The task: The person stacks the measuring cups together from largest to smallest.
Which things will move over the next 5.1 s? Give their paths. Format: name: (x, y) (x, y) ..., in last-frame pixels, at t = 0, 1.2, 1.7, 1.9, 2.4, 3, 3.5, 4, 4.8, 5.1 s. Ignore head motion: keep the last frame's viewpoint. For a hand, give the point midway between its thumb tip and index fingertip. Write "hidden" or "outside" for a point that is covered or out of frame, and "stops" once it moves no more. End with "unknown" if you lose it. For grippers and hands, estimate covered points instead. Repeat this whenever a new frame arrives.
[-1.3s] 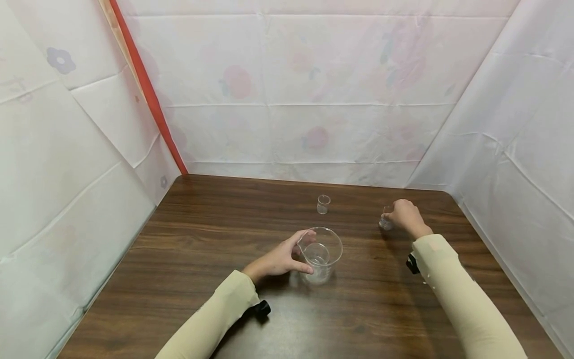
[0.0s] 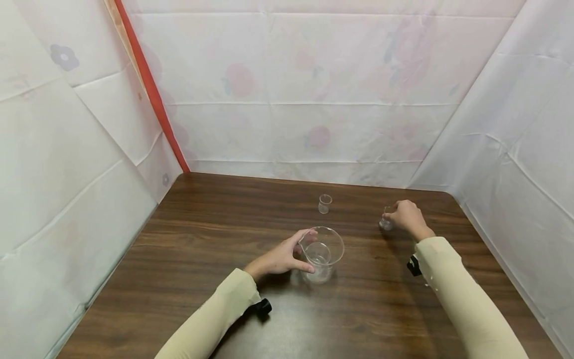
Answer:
medium-small clear glass beaker: (387, 218) (387, 214) (382, 209) (381, 208) (381, 204) (380, 202) (378, 202) (376, 202) (372, 202) (371, 202)
right hand: (382, 211) (382, 207) (376, 202) (375, 201) (376, 196) (373, 197) (371, 194) (369, 196) stops

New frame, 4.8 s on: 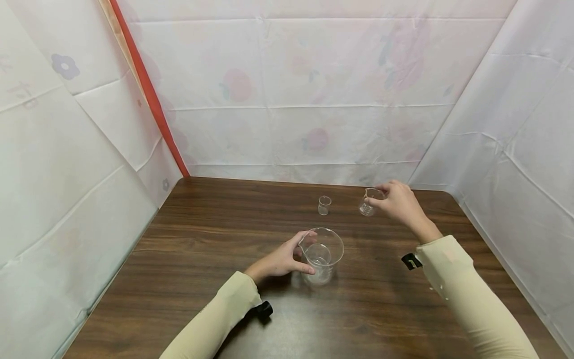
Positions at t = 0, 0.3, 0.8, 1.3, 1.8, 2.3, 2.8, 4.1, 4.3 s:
medium-small clear glass beaker: (370, 202) (369, 202) (367, 203) (363, 204) (360, 206) (356, 208) (350, 212) (335, 222) (331, 226)
right hand: (364, 195) (363, 195) (360, 196) (357, 198) (353, 200) (348, 202) (341, 206) (325, 220) (322, 223)

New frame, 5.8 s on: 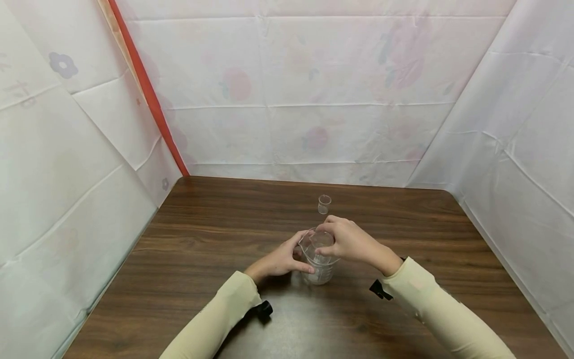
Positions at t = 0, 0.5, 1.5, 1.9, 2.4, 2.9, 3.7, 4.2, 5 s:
medium-small clear glass beaker: (321, 247) (321, 250) (319, 255) (319, 257) (319, 259) stops
right hand: (308, 245) (309, 248) (309, 253) (306, 255) (305, 256) (305, 255) (307, 255) (306, 255) (300, 253)

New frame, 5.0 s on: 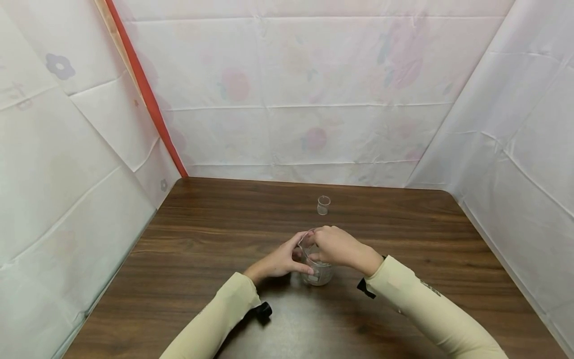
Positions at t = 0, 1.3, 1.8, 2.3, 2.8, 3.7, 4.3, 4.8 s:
right hand: (299, 255) (299, 255) (300, 248) (303, 240) (307, 232) (311, 218) (316, 213) (318, 206)

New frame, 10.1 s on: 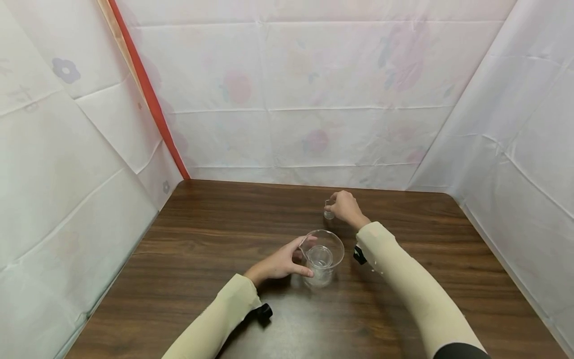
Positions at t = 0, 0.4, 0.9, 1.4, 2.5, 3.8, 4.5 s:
smallest clear glass beaker: (329, 209) (327, 208) (325, 206) (322, 204) (319, 203) (321, 204) (323, 207)
right hand: (321, 204) (318, 204) (315, 201) (312, 199) (308, 199) (311, 199) (313, 203)

